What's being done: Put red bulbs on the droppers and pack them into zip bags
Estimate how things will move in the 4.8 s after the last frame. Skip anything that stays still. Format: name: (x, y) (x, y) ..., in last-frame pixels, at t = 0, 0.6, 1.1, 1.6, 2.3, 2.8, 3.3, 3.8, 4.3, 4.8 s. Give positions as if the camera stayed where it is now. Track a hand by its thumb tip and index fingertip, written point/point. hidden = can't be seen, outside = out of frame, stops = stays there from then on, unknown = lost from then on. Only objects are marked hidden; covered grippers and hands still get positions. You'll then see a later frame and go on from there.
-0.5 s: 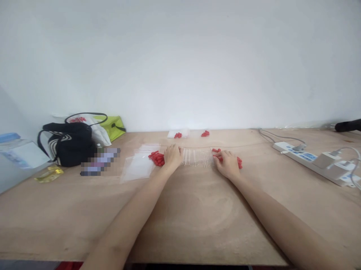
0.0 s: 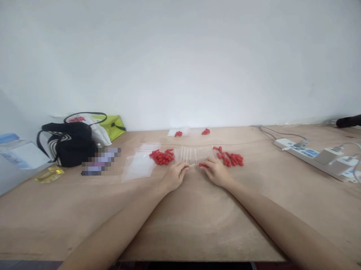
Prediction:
red rubber bulb: (201, 164) (202, 168) (202, 168) (202, 172) (205, 168) (203, 174) (205, 161) (210, 144) (217, 146) (212, 149)
clear glass dropper tube: (189, 166) (190, 168) (192, 168) (192, 172) (193, 169) (193, 173) (193, 167) (209, 159) (216, 157) (215, 158)
left hand: (187, 168)/(190, 169) (189, 170)/(193, 170) (190, 170)/(196, 169) (191, 173)/(196, 172) (189, 170)/(192, 171) (189, 173)/(191, 175) (190, 171)/(191, 175) (188, 170)/(189, 170) (178, 164)/(179, 159) (178, 164)/(178, 159)
right hand: (202, 168)/(199, 166) (201, 170)/(197, 168) (201, 170)/(199, 171) (200, 175)/(198, 174) (201, 171)/(202, 171) (199, 176)/(200, 176) (199, 165)/(202, 158) (208, 152)/(207, 152) (218, 150)/(220, 151) (217, 148)/(220, 152)

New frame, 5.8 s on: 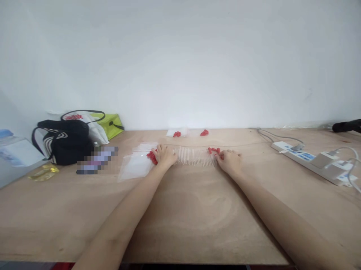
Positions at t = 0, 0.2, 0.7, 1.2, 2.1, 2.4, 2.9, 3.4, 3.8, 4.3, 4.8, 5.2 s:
red rubber bulb: (221, 156) (219, 156) (215, 153) (199, 167) (199, 171) (199, 172) (200, 173) (204, 159) (212, 141) (211, 148) (214, 149) (214, 150)
clear glass dropper tube: hidden hidden (182, 157) (188, 167) (190, 172) (190, 172) (191, 174) (193, 164) (206, 154) (213, 158) stops
left hand: (174, 153)/(171, 152) (175, 151)/(170, 152) (182, 153)/(181, 154) (187, 169)/(189, 168) (188, 174)/(192, 174) (189, 175)/(194, 174) (191, 174)/(195, 175) (188, 168)/(189, 171) (191, 170)/(192, 167) (190, 171)/(190, 172) (189, 171)/(189, 174) (188, 170)/(183, 175)
right hand: (218, 156)/(219, 158) (216, 157)/(218, 160) (213, 156)/(213, 155) (199, 170)/(195, 168) (197, 173)/(195, 175) (197, 174)/(195, 176) (196, 176)/(194, 176) (200, 164)/(201, 159) (206, 150)/(204, 153) (214, 153)/(215, 156) (216, 152)/(215, 152) (223, 150)/(226, 150)

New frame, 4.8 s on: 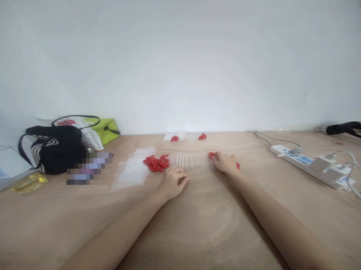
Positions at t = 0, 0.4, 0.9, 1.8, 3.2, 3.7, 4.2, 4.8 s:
red rubber bulb: hidden hidden (219, 156) (209, 168) (199, 177) (199, 180) (200, 182) (200, 183)
clear glass dropper tube: hidden hidden hidden (179, 161) (188, 177) (190, 180) stops
left hand: (188, 178)/(188, 182) (187, 177)/(181, 183) (174, 163)/(174, 164) (176, 157)/(175, 156) (183, 177)/(189, 177) (183, 180)/(190, 181) (186, 182)/(192, 184) (187, 183)/(190, 185)
right hand: (215, 157)/(215, 157) (222, 154)/(225, 155) (217, 156)/(221, 158) (209, 171)/(205, 169) (199, 180)/(195, 179) (198, 182)/(195, 184) (196, 185)/(195, 185) (195, 185)/(197, 187)

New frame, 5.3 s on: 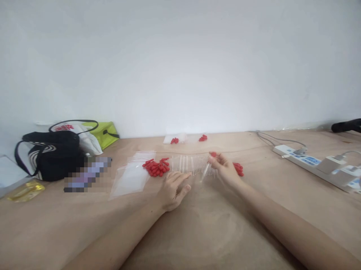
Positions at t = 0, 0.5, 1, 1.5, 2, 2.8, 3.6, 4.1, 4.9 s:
clear glass dropper tube: (205, 172) (217, 168) (218, 170) (217, 171) hidden hidden hidden hidden hidden
red rubber bulb: hidden hidden hidden hidden (215, 150) (210, 174) (200, 180) (200, 182) (201, 188)
clear glass dropper tube: hidden hidden hidden hidden hidden (182, 163) (189, 179) (190, 181) (192, 188)
left hand: (189, 187)/(192, 176) (188, 184)/(189, 183) (188, 185)/(189, 185) (187, 185)/(188, 184) (177, 168)/(175, 166) (178, 160)/(178, 160) (183, 181)/(188, 181) (185, 183)/(191, 183) (184, 188)/(191, 189)
right hand: (210, 158)/(210, 156) (214, 157)/(215, 157) (221, 157)/(218, 157) (212, 158)/(214, 160) (214, 151)/(214, 151) (210, 175)/(207, 170) (199, 184)/(193, 182) (198, 185)/(194, 184) (197, 192)/(195, 192)

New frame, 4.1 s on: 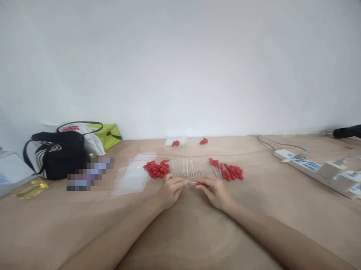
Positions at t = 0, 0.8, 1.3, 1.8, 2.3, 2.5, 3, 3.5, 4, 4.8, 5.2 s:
red rubber bulb: (200, 183) (200, 190) (199, 192) (214, 153) (216, 159) (218, 164) stops
clear glass dropper tube: (190, 183) (191, 190) (190, 192) (214, 168) (217, 172) (219, 174) stops
red rubber bulb: hidden hidden hidden hidden hidden hidden (227, 170) (208, 177) (209, 179) (201, 183) (201, 184)
clear glass dropper tube: hidden hidden hidden hidden hidden hidden hidden (185, 168) (186, 172) (190, 183) (191, 185)
left hand: (185, 185)/(191, 185) (184, 190)/(191, 191) (186, 190)/(192, 192) (188, 186)/(191, 178) (183, 185)/(185, 183) (181, 184)/(183, 183) (175, 179)/(175, 179) (185, 164)/(180, 166) unknown
right hand: (198, 186)/(194, 186) (197, 194)/(195, 194) (195, 192)/(192, 193) (213, 153)/(213, 148) (213, 158)/(216, 156) (218, 159)/(223, 162) (225, 172)/(229, 175) (212, 181)/(207, 179) (209, 181)/(208, 181) (200, 186)/(196, 184) (200, 187)/(197, 188)

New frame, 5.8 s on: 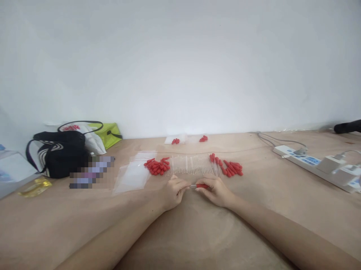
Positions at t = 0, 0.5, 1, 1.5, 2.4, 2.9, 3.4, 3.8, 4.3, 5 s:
red rubber bulb: (201, 186) (199, 182) (221, 149) (218, 155) (218, 158) (217, 158) (220, 160) stops
clear glass dropper tube: (192, 186) (191, 183) (220, 165) (218, 168) (218, 171) (217, 169) (219, 170) hidden hidden hidden
red rubber bulb: hidden hidden hidden hidden hidden hidden (225, 158) (205, 181) (203, 178) (202, 180)
clear glass dropper tube: hidden hidden hidden hidden hidden hidden (176, 165) (192, 178) (190, 177) (192, 180)
left hand: (188, 187)/(193, 188) (189, 185)/(193, 187) (190, 184)/(193, 178) (190, 185)/(193, 184) (176, 175)/(176, 176) (175, 161)/(171, 162) (173, 160)/(172, 159) (183, 179)/(188, 179) (182, 179)/(188, 181) (182, 182)/(191, 180)
right hand: (198, 189)/(196, 189) (196, 186)/(193, 185) (218, 150)/(219, 145) (215, 156)/(216, 153) (222, 165)/(221, 165) (223, 166)/(222, 167) (228, 162)/(222, 157) (214, 186)/(203, 185) (205, 181)/(203, 181) (203, 182)/(202, 184)

